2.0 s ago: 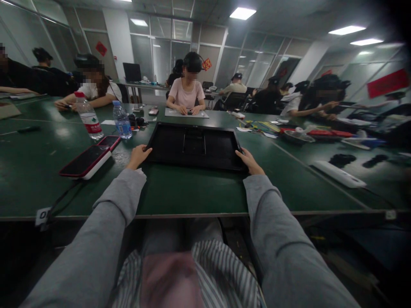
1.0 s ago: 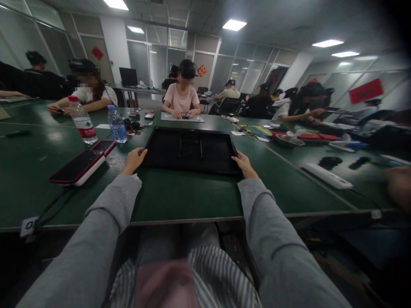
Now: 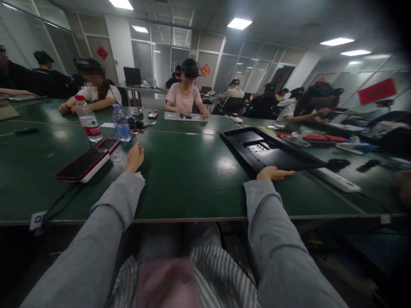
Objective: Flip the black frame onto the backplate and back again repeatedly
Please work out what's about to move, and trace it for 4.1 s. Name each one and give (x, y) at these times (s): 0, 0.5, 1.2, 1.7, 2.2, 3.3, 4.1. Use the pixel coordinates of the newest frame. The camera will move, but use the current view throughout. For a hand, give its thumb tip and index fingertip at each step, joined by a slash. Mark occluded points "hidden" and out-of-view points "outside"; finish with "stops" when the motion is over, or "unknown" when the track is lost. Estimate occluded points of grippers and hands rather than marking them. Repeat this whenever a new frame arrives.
black rectangular bezel frame: (268, 150) (280, 149) (218, 124) (191, 137) (187, 154) (190, 153) (193, 133)
black backplate panel: (268, 151) (274, 154) (274, 154) (274, 154) (274, 154) (274, 154) (224, 143)
left hand: (142, 150)/(140, 141) (143, 151)/(141, 143) (143, 148)/(139, 141) (145, 146)/(143, 146) (145, 155)/(144, 152) (162, 164)/(157, 161) (160, 154)/(154, 152)
right hand: (265, 161)/(277, 156) (285, 176)/(306, 173) (251, 147)/(259, 135) (231, 149)/(237, 145) (229, 161)/(227, 158) (285, 168)/(313, 168) (243, 155)/(254, 147)

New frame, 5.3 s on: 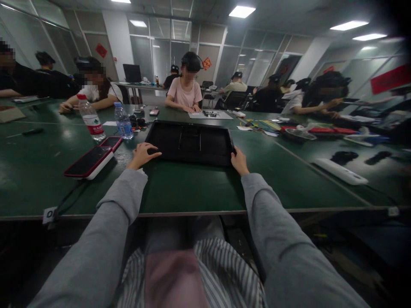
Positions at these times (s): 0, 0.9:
left hand: (159, 152)/(156, 149) (151, 149)/(148, 150)

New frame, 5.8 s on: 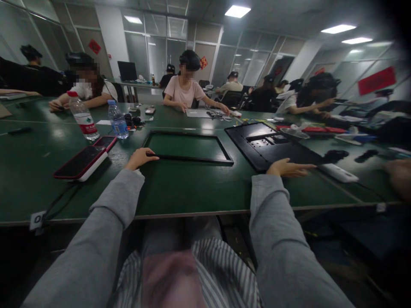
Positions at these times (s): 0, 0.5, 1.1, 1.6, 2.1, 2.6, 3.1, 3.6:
black rectangular bezel frame: (187, 146) (190, 137) (194, 128) (192, 134) (195, 136) (194, 140) (185, 141) (185, 141)
black backplate panel: (268, 145) (238, 141) (211, 137) (193, 141) (194, 141) (194, 141) (185, 142) (185, 142)
left hand: (160, 158)/(154, 156) (158, 152)/(153, 152) (159, 148)/(153, 147) (159, 151)/(155, 148) (161, 156)/(161, 153) (160, 150)/(154, 141) (143, 147)/(141, 147) (142, 146)/(141, 146)

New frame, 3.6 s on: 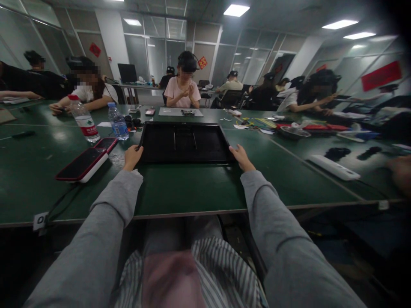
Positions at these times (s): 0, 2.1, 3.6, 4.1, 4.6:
black backplate panel: (184, 142) (271, 145) stops
left hand: (142, 147)/(141, 147) (137, 148)/(139, 144) (143, 150)/(144, 151) (146, 150)/(146, 152) (164, 159)/(157, 158)

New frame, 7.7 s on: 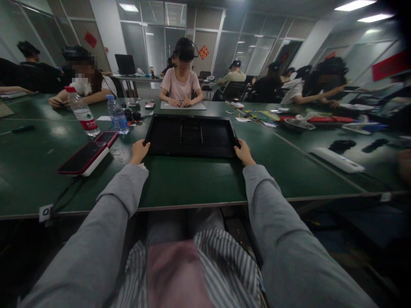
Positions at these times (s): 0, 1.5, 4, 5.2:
black rectangular bezel frame: (191, 134) (212, 134) (184, 136) (189, 140)
black backplate panel: (191, 135) (212, 135) (273, 137) (273, 137)
left hand: (150, 143)/(147, 140) (137, 140)/(134, 133) (144, 143)/(141, 141) (162, 153)/(157, 151)
right hand: (232, 146)/(235, 138) (245, 143)/(250, 137) (229, 146)/(228, 136) (289, 158)/(317, 160)

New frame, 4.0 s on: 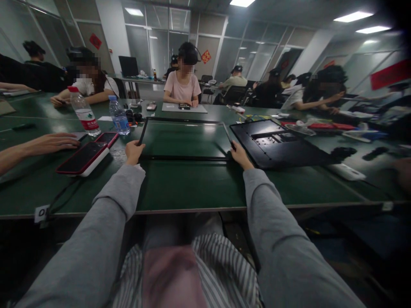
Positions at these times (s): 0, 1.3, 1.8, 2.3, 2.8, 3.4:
black rectangular bezel frame: (185, 139) (190, 143) (191, 130) (192, 122) (196, 129) (198, 136)
black backplate panel: (274, 143) (274, 143) (270, 139) (221, 136) (197, 137) (197, 137)
left hand: (144, 145)/(142, 142) (162, 155)/(158, 152) (162, 146)/(157, 146) (159, 142)/(154, 141) (161, 146)/(157, 143) (164, 150)/(164, 148)
right hand: (230, 150)/(229, 140) (290, 164)/(318, 166) (272, 160)/(295, 160) (240, 148)/(245, 136) (252, 137)/(250, 140) (238, 146)/(238, 140)

